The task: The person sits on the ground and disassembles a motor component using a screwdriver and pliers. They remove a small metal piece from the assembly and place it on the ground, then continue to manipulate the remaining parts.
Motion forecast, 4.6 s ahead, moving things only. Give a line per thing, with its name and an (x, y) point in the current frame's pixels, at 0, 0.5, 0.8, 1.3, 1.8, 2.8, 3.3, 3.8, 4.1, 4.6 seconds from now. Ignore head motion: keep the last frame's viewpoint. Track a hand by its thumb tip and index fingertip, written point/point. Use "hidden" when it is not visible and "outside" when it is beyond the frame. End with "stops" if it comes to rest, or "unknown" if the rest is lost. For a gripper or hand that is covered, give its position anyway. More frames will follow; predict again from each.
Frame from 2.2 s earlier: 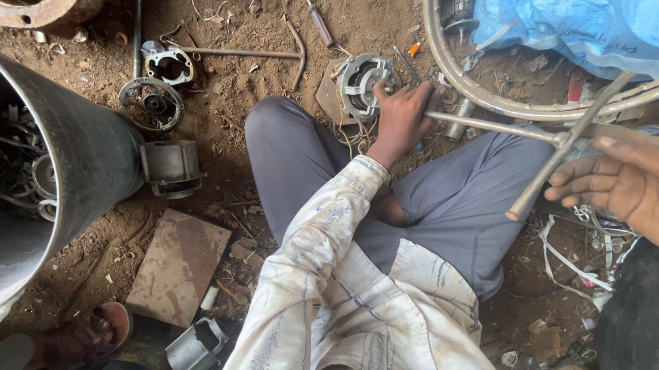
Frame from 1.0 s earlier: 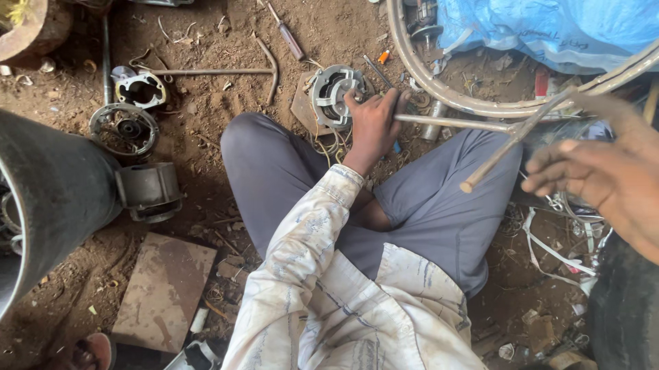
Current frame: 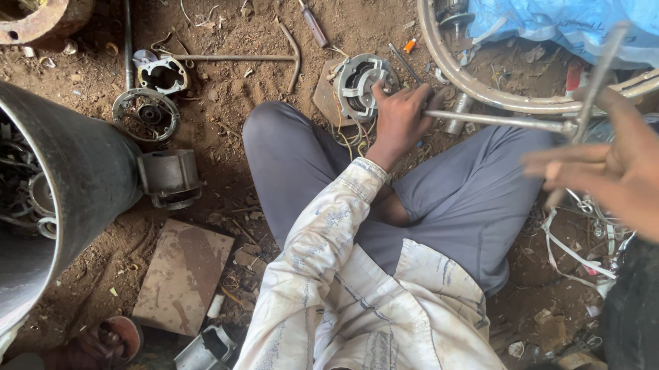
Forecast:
metal T-handle socket wrench: (525, 123) (514, 140) (519, 114) (506, 131) (525, 163) (462, 47) (429, 59) stops
long thin motor bolt: hidden hidden hidden hidden hidden hidden hidden (404, 118) (428, 137) (532, 162)
left hand: (440, 97)/(426, 103) (445, 96)/(429, 102) (442, 96)/(429, 98) (441, 116)/(436, 91) (391, 125)/(391, 122) (360, 113)/(370, 110) (369, 112)/(376, 111) (407, 120)/(415, 128) (439, 156)/(428, 152) (396, 142)/(386, 138)
right hand: (571, 156)/(587, 100) (604, 163)/(611, 121) (570, 178)/(589, 129) (538, 143)/(536, 129) (603, 188)/(578, 186) (507, 58)/(477, 60) (425, 115)/(421, 109) (423, 116)/(415, 110) (426, 132)/(416, 135) (552, 160)/(539, 159)

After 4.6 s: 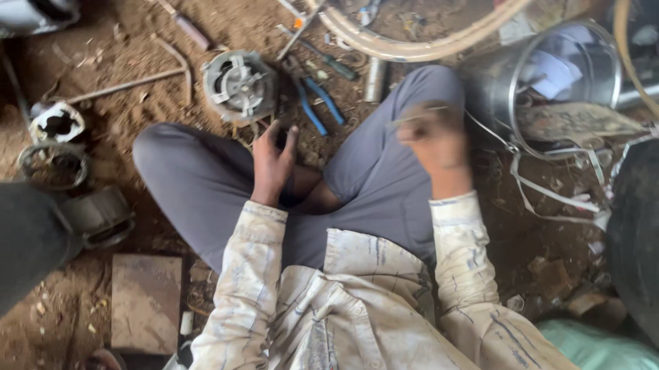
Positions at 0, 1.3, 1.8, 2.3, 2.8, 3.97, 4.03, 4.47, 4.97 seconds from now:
round silver motor end cover: (241, 87) (228, 85) (173, 96) (165, 103) (172, 103) (348, 125) (350, 128) (351, 127) (344, 128)
motor stator with copper coils and yellow wires: hidden hidden (235, 120) (235, 120) (235, 120) (236, 117) (241, 117) (232, 104) (175, 81)
silver motor bearing bracket: hidden hidden hidden (236, 110) (236, 110) (236, 111) (240, 111) (229, 98) hidden
left hand: (294, 129)/(290, 127) (251, 91)/(208, 72) (148, 116)/(156, 82) (122, 125)/(161, 69) (129, 125)/(169, 69) (270, 136)/(202, 93) (266, 137)/(202, 94) (255, 116)/(203, 87) (167, 92)/(135, 73)
right hand: (439, 108)/(425, 110) (352, 158)/(339, 139) (339, 166)/(325, 147) (332, 172)/(320, 153) (327, 179)/(316, 159) (355, 127)/(330, 122) (354, 129)/(330, 123) (355, 130)/(333, 126) (358, 125)/(338, 118)

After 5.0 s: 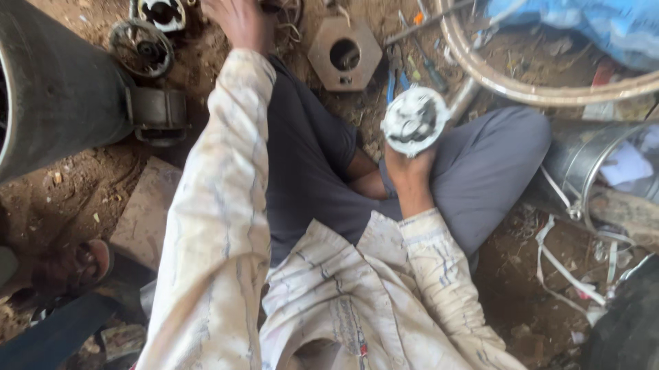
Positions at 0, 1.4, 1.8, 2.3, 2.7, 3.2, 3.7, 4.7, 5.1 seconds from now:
round silver motor end cover: (415, 119) (384, 59) (382, 61) (429, 60) (438, 41) (201, 46) (214, 92) stops
motor rotor with shaft and black fan: hidden (364, 26) outside (302, 12) (344, 46) (369, 44) (362, 35) (436, 28) (423, 39)
motor stator with copper coils and yellow wires: (280, 8) (209, 5) stops
left hand: (266, 16)/outside (383, 54)/(367, 12) (346, 20)/outside (280, 9)/(318, 6) (350, 32)/(354, 46) (376, 31)/(379, 46) (370, 19)/(383, 29) (451, 21)/(430, 42) (428, 46)/(423, 42)
right hand: (434, 121)/(417, 107) (361, 60)/(395, 27) (355, 74)/(397, 37) (451, 61)/(402, 54) (446, 47)/(429, 27) (172, 71)/outside (386, 94)/(384, 96) (409, 128)/(394, 124) (392, 127)/(385, 122)

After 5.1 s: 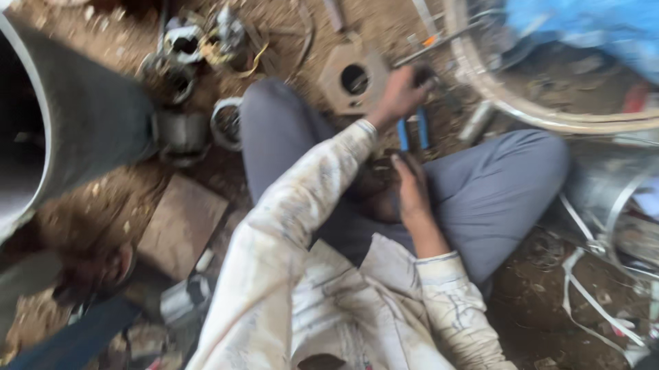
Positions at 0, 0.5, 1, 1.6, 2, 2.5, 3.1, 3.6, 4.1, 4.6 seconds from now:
motor rotor with shaft and black fan: (422, 77) (492, 42) stops
motor stator with copper coils and yellow wires: (224, 41) (227, 39) (239, 35) (320, 40) (359, 82) (353, 90) (353, 86) (360, 87) stops
silver motor bearing bracket: (229, 28) (228, 31) (230, 23) (310, 16) (338, 86) (341, 101) (342, 95) (327, 97) (368, 130) (452, 137)
left hand: (429, 81)/(425, 76) (249, 49)/(198, 27) (231, 24)/(219, 23) (303, 29)/(298, 17) (333, 109)/(333, 89) (346, 122)/(344, 91) (344, 109)/(337, 94) (305, 94)/(321, 90) (352, 128)/(362, 122) (319, 91)/(346, 79)
right hand: (394, 160)/(388, 155) (377, 166)/(371, 162) (375, 166)/(369, 161) (378, 164)/(373, 159) (377, 161)/(374, 158) (370, 159)/(371, 154) (362, 100)/(364, 95) (395, 83)/(393, 78) (349, 121)/(367, 98) (437, 124)/(437, 111)

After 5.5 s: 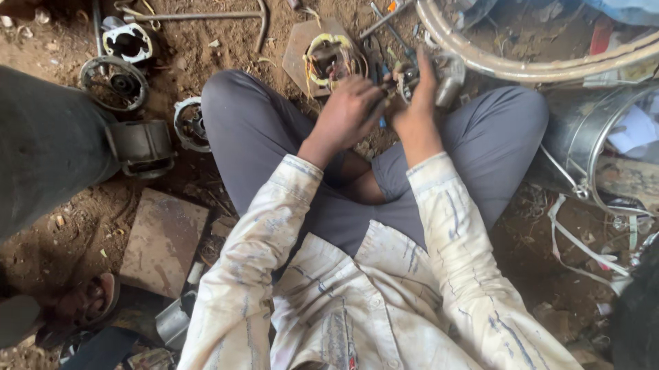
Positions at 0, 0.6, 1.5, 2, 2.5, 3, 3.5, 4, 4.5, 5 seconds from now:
motor stator with copper coils and yellow wires: (332, 60) (314, 61) outside outside outside outside outside outside outside hidden
silver motor bearing bracket: (427, 78) outside (436, 103) (367, 107) (349, 108) (351, 111) (362, 113) (364, 118) (361, 102) (365, 102)
left hand: (384, 108)/(376, 101) (344, 94)/(340, 95) outside (347, 89)/(354, 84) (338, 84)/(343, 85) (346, 83)/(338, 79) (356, 95)/(356, 89) (342, 89)/(369, 100) (332, 76)/(366, 77) (343, 84)/(357, 78)
right hand: (426, 51)/(406, 65) outside (413, 90)/(424, 87) (368, 125)/(379, 102) (372, 113)/(370, 122) (367, 121)/(368, 127) (382, 105)/(374, 124) (383, 108)/(384, 132) (383, 102)/(381, 97) (374, 108)/(364, 102)

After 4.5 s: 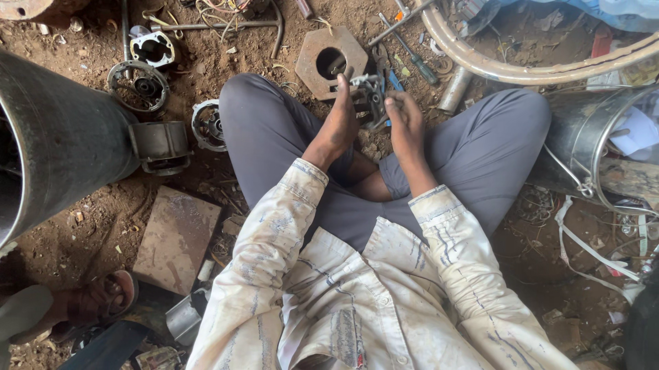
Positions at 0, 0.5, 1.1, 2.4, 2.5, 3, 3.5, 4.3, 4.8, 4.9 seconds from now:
silver motor bearing bracket: (369, 100) (373, 100) (375, 110) (338, 101) (340, 96) (339, 80) (352, 85) (360, 80) (365, 85) (365, 84)
dark green-handled screwdriver: (412, 53) (412, 53) (412, 53) (408, 58) (414, 61) (398, 112) (385, 113) (392, 120) (394, 128) (395, 126)
left hand: (341, 74)/(373, 76) (351, 82)/(365, 77) (359, 84)/(371, 89) (318, 80)/(343, 83) (314, 72)/(344, 82) (318, 49)/(346, 64) (335, 58)/(355, 64) (346, 65)/(358, 64) (354, 70)/(363, 68) (354, 71)/(364, 70)
right hand: (390, 100)/(388, 95) (381, 105)/(372, 100) (366, 116)/(368, 114) (407, 73)/(418, 58) (411, 71)/(421, 64) (402, 132)/(408, 127) (387, 126)/(392, 126) (402, 130)/(387, 136) stops

